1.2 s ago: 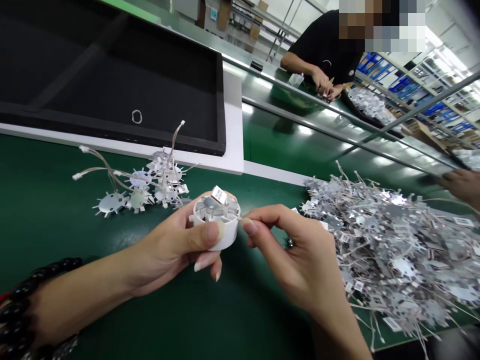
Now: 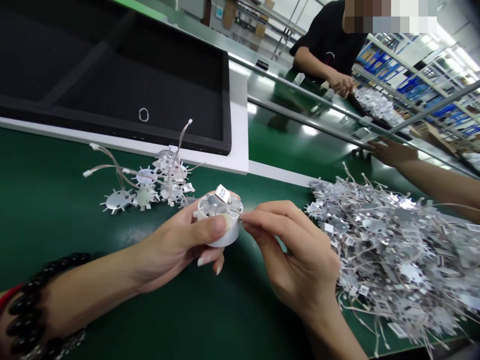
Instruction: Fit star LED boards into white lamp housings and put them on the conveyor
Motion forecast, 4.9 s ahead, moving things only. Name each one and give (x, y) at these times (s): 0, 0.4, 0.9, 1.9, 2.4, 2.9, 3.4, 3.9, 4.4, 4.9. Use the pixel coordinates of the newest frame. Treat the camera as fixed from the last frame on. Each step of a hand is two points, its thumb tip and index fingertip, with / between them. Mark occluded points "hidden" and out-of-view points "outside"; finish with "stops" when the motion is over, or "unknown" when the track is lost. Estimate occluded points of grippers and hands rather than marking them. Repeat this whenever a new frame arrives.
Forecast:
white lamp housing with star LED board: (220, 217) (222, 216) (218, 226) (221, 224) (221, 222) (222, 224) (227, 236) (226, 237) (226, 238) (218, 240)
left hand: (241, 212)/(238, 217) (234, 219)/(238, 196) (230, 223)/(230, 206) (240, 245)/(224, 217) (242, 250)/(225, 223) (237, 258)/(231, 231) (241, 267)/(237, 246) (235, 254)/(228, 226) (237, 219)/(242, 223) (227, 219)/(234, 223)
right hand: (255, 221)/(237, 222) (259, 220)/(243, 226) (260, 231)/(240, 236) (263, 226)/(253, 236) (268, 220)/(257, 235) (256, 229)/(253, 238) (254, 221)/(259, 250) (250, 227)/(259, 254) (245, 224)/(255, 256) (240, 226)/(245, 254)

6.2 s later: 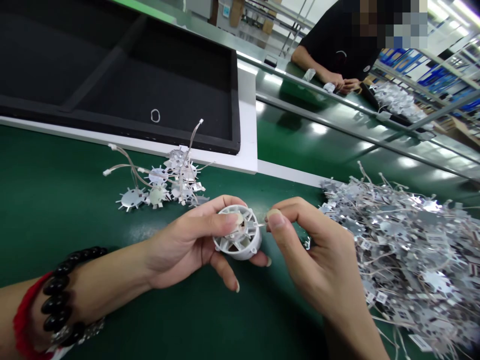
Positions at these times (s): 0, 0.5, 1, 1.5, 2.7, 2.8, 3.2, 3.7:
white lamp housing with star LED board: (238, 232) (238, 228) (240, 213) (238, 213) (242, 233) (241, 233) (242, 228) (253, 220)
left hand: (245, 218)/(250, 217) (255, 227)/(246, 209) (242, 201)/(237, 196) (252, 218)/(238, 199) (250, 231)/(246, 212) (250, 230)/(244, 212) (252, 221)/(247, 204) (239, 196)/(251, 202)
right hand: (272, 213)/(275, 239) (269, 221)/(266, 217) (249, 222)/(255, 220) (242, 224)/(257, 226) (272, 213)/(268, 230) (273, 214)/(267, 228) (234, 251)/(238, 203) (246, 235)/(253, 202)

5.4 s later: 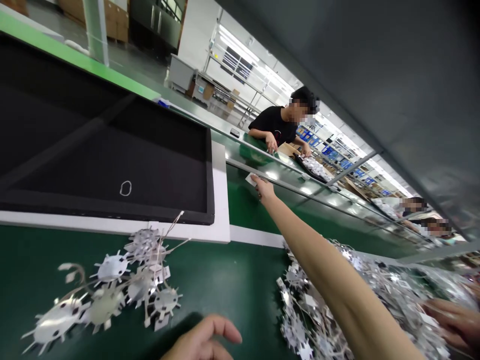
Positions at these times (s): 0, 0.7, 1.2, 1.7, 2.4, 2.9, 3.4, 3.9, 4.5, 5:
white lamp housing with star LED board: (252, 180) (242, 172) (237, 169) stops
star LED board with wire: hidden hidden hidden hidden hidden (138, 254) (161, 266) (250, 303) (260, 319) (283, 326)
star LED board with wire: hidden hidden hidden (152, 323) (152, 323) (152, 323) (152, 323) (226, 330) (234, 337) (240, 352)
star LED board with wire: hidden hidden hidden hidden hidden hidden hidden (224, 319) (235, 318) (237, 317)

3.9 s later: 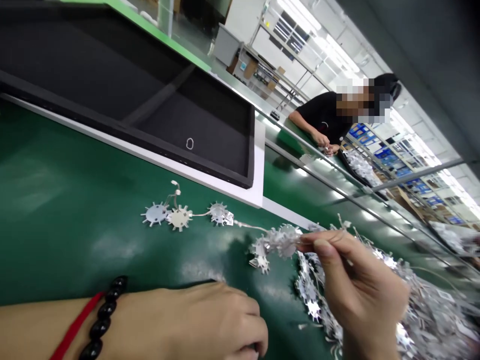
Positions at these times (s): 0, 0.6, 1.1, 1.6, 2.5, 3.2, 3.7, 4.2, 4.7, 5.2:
star LED board with wire: (285, 240) (292, 252) (310, 263) (289, 240) (281, 242) (289, 253) (300, 252) (302, 252) (301, 247) (307, 253)
star LED board with wire: (260, 255) (264, 263) (271, 268) (271, 271) (264, 251) (273, 268) (283, 284) (270, 275) (258, 265) (277, 277)
star LED board with wire: (262, 245) (272, 248) (273, 248) (289, 237) stops
left hand: (251, 354)/(253, 357) (253, 282)/(270, 280) (256, 281)/(273, 255) (255, 283)/(280, 272) (254, 313)/(281, 307) (255, 292)/(291, 266) (256, 296)/(294, 273) (254, 306)/(302, 286) (261, 310)/(301, 303) (260, 317)/(322, 298)
right hand: (313, 240)/(303, 248) (334, 258)/(322, 258) (418, 273)/(386, 271) (317, 237)/(311, 234) (292, 246)/(284, 225) (301, 259)/(348, 240) (320, 254)/(336, 249) (324, 256)/(341, 254) (326, 256)/(341, 253) (328, 254)/(340, 250)

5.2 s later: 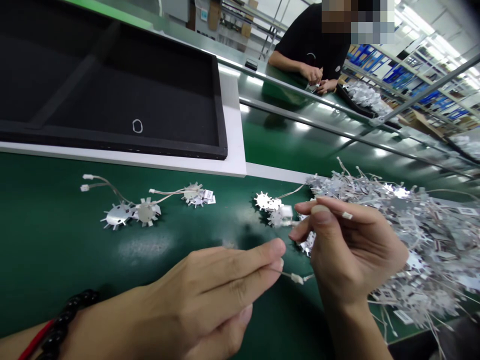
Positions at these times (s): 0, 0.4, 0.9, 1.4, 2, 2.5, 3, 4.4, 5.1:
star LED board with wire: (283, 214) (281, 214) (276, 214) (277, 215) (277, 214) (274, 212) (275, 206) (281, 196) (275, 215)
star LED board with wire: (251, 249) (270, 255) (298, 265) (286, 278) (263, 233) (248, 233) (232, 233) (234, 227) (268, 267)
left hand: (237, 295)/(294, 265) (234, 292)/(284, 271) (237, 289)/(285, 267) (234, 290)/(282, 270) (232, 286)/(278, 271) (235, 290)/(285, 264) (234, 297)/(279, 257) (234, 311)/(268, 256) (268, 332)/(310, 259)

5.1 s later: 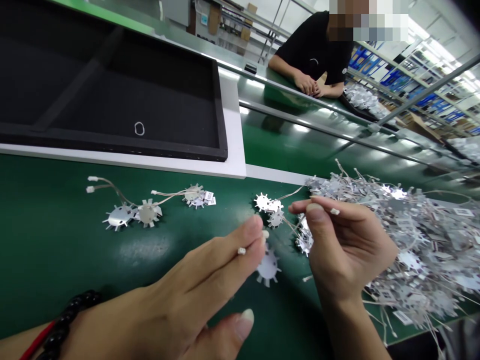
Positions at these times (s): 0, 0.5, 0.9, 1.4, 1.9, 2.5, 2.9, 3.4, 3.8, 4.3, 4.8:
star LED board with wire: (275, 216) (275, 220) (254, 229) hidden hidden hidden hidden hidden hidden hidden hidden
star LED board with wire: (267, 266) (238, 248) (221, 238) hidden hidden hidden hidden hidden hidden hidden hidden
left hand: (267, 330)/(307, 257) (239, 318)/(262, 249) (246, 297)/(283, 257) (235, 288)/(276, 246) (238, 287)/(275, 247) (240, 285)/(274, 247) (239, 281)/(272, 240) (237, 278)/(269, 234) (237, 278)/(268, 229) stops
right hand: (307, 206)/(314, 200) (287, 223)/(290, 218) (274, 231)/(266, 227) (266, 235)/(257, 234) (253, 244)/(256, 262) (251, 246)/(256, 268) (248, 242)/(250, 259) (248, 234)/(263, 258) (249, 238)/(261, 257) (256, 233)/(261, 254) (257, 233)/(259, 251)

